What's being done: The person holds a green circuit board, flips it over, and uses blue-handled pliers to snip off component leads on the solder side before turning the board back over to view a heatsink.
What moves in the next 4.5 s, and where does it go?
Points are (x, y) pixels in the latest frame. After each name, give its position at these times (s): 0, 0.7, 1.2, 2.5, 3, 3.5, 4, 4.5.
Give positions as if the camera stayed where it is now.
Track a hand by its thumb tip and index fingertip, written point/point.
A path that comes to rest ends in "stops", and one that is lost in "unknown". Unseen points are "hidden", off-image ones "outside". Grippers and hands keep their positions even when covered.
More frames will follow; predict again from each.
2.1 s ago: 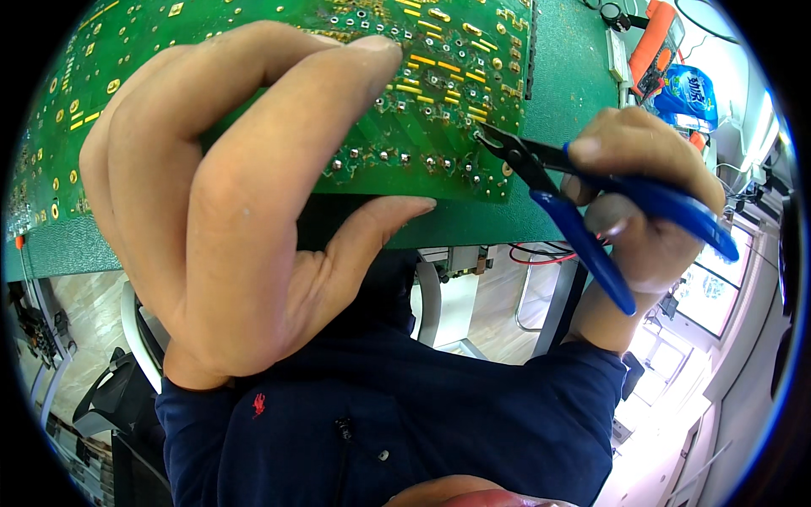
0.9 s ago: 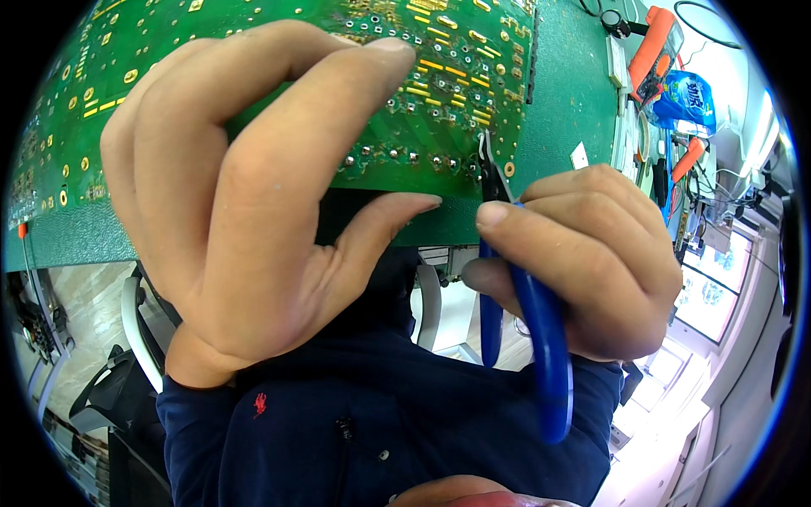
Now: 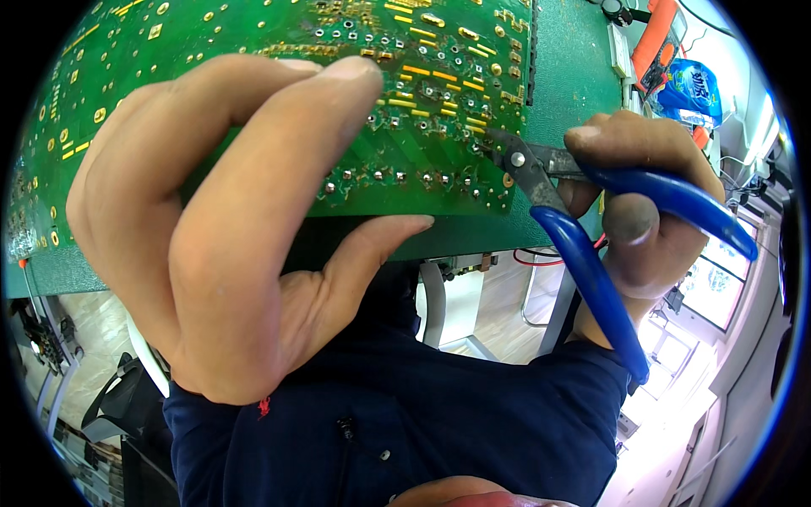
green circuit board: (266, 70) (239, 79) (214, 72) (236, 54) (231, 56) (238, 56) (254, 44) (255, 45)
blue-handled cutting pliers: (585, 203) (573, 207) (541, 76) (569, 91) (530, 56) (533, 55) (557, 64) (540, 67)
left hand: (387, 214)/(290, 53) (385, 208)/(343, 66) (373, 192)/(336, 64) (367, 202)/(320, 67) (368, 206)/(326, 70) (364, 207)/(321, 67) (370, 208)/(316, 58) (376, 209)/(320, 56)
right hand: (628, 240)/(578, 112) (580, 260)/(579, 110) (546, 32)/(534, 11) (514, 42)/outside (515, 47)/outside (525, 37)/(533, 26) (550, 82)/(569, 86) (536, 71)/(564, 87)

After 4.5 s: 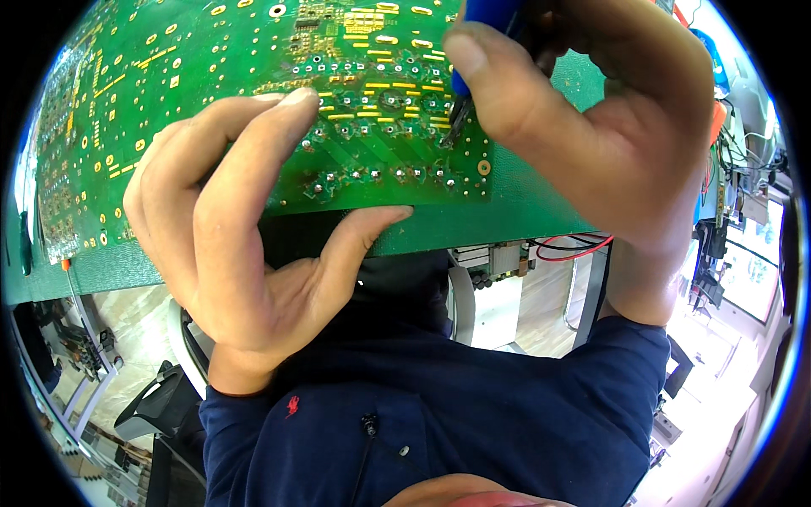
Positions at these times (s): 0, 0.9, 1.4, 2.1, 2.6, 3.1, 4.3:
green circuit board: (251, 82) (257, 83) (249, 91) (237, 103) (229, 112) (231, 114) (236, 110)
blue-handled cutting pliers: (479, 53) (516, 68) (530, 85) (512, 60) (502, 58) (552, 72) (518, 76)
right hand: (473, 58)/(511, 66) (552, 86)/(506, 36) (546, 114)/(520, 56) (529, 73)/(494, 44) (547, 71)/(499, 33) (598, 100)/(547, 58) (538, 121)/(512, 61)

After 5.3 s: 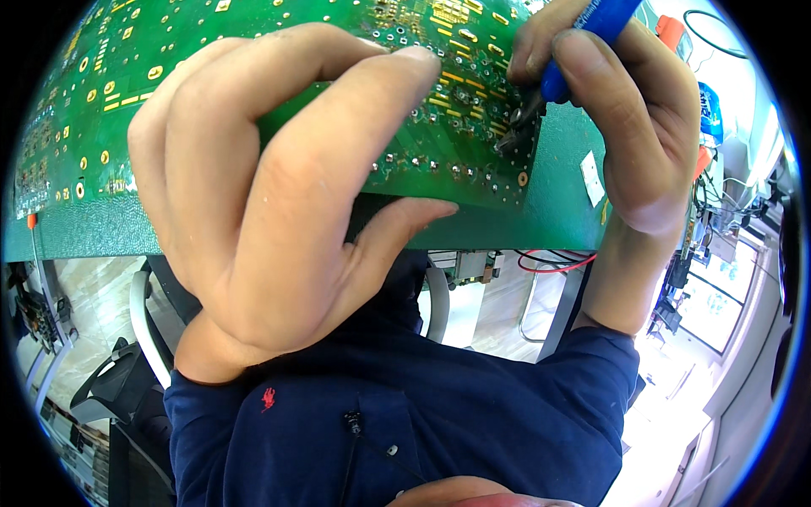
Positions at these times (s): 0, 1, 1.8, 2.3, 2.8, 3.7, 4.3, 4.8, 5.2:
green circuit board: (279, 61) hidden (302, 63) (311, 58) (319, 58) (311, 64) (316, 60) stops
blue-handled cutting pliers: (560, 70) (566, 87) (545, 76) (551, 81) (587, 105) (582, 105) (609, 95) (577, 110) (584, 121)
right hand: (583, 34)/(539, 50) (602, 69)/(551, 58) (559, 9)/(519, 57) (566, 12)/(555, 87) (636, 11)/(576, 81) (720, 69)/(588, 71) (715, 207)/(651, 100) (670, 213)/(629, 105) (677, 199)/(670, 117)

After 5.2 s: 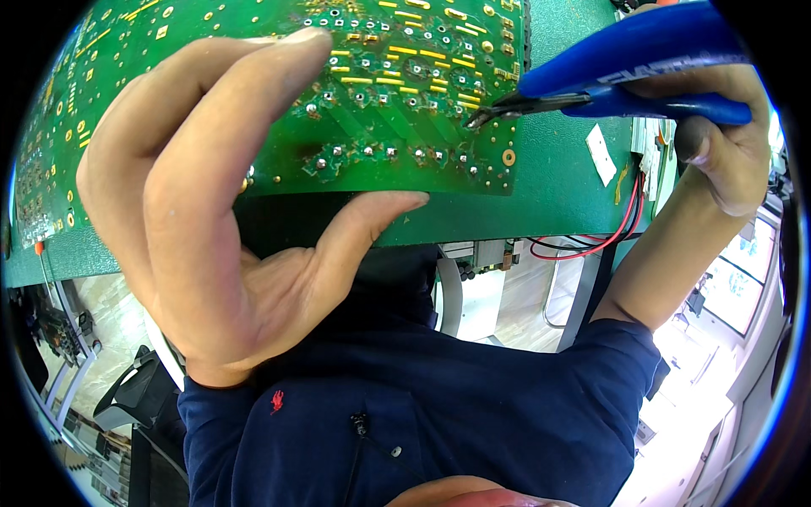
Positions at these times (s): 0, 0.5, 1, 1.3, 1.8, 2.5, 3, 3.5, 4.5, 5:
green circuit board: (256, 61) (259, 58) (256, 57) (247, 59) (230, 72) (234, 80) (247, 71) (248, 68) (266, 64) (253, 70)
blue-handled cutting pliers: (583, 89) (584, 80) (555, 41) (561, 49) (590, 93) (573, 41) (565, 37) (539, 51) (567, 50) (568, 59)
left hand: (382, 188)/(268, 25) (388, 184)/(273, 20) (396, 186)/(287, 15) (394, 189)/(289, 30) (380, 185)/(318, 36) (384, 185)/(316, 29) (387, 185)/(307, 26) (393, 189)/(300, 21) (387, 195)/(270, 24) (389, 199)/(276, 29)
right hand: (694, 170)/(677, 78) (693, 117)/(667, 47) (615, 11)/outside outside unknown

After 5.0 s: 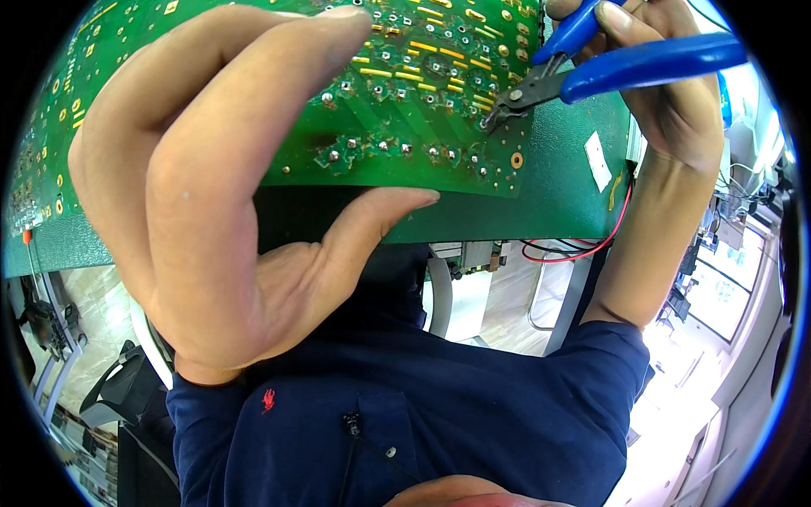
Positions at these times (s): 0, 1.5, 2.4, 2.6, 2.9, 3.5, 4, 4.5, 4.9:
green circuit board: (260, 53) (265, 50) (253, 59) (255, 54) (258, 52) (258, 46) (249, 40) (255, 23) (256, 9)
blue-handled cutting pliers: (577, 66) (582, 64) (591, 92) (589, 69) (564, 44) (583, 59) (584, 61) (604, 79) (578, 95)
left hand: (391, 196)/(294, 8) (393, 189)/(290, 1) (378, 200)/(296, 14) (383, 197)/(299, 7) (391, 194)/(290, 9) (397, 186)/(303, 2) (398, 183)/(316, 2) (375, 177)/(326, 16) (388, 171)/(324, 16)
right hand: (611, 1)/outside (609, 12)/outside (642, 33)/(650, 12) (622, 13)/(630, 2) outside/(608, 4) (594, 9)/outside (609, 15)/(609, 1) (599, 48)/(619, 56) (590, 52)/(608, 63)

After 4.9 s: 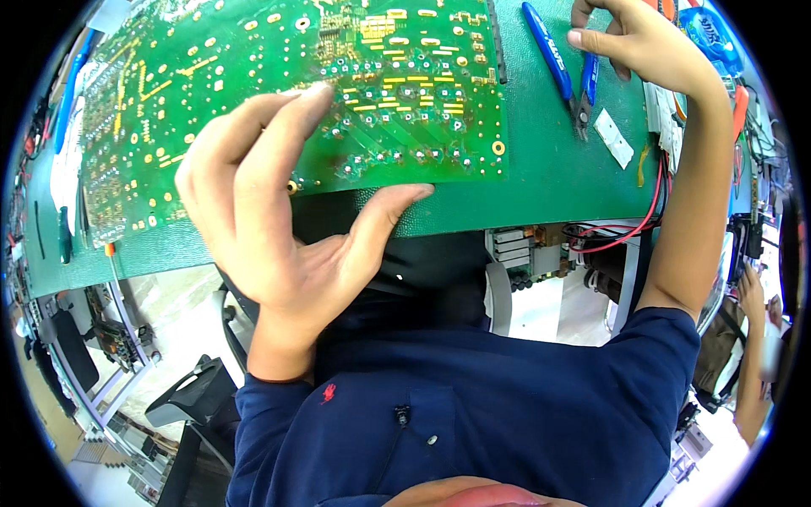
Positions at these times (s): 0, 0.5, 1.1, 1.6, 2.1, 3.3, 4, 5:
green circuit board: (281, 82) (266, 73) (236, 78) (252, 69) (223, 46) (208, 26) (234, 39) (280, 4)
left hand: (408, 178)/(321, 84) (388, 174)/(376, 124) (320, 171)/(331, 140) (327, 167)/(333, 139) (329, 99)/(318, 83) (324, 37)/(316, 11) (282, 151)/(273, 70) (210, 118)/(205, 44)
right hand: (571, 34)/(595, 39) (517, 133)/(537, 109) (501, 114)/(498, 98) (472, 124)/(474, 95) (484, 89)/(474, 62) (465, 54)/(439, 14) (466, 134)/(471, 55) (450, 139)/(443, 55)

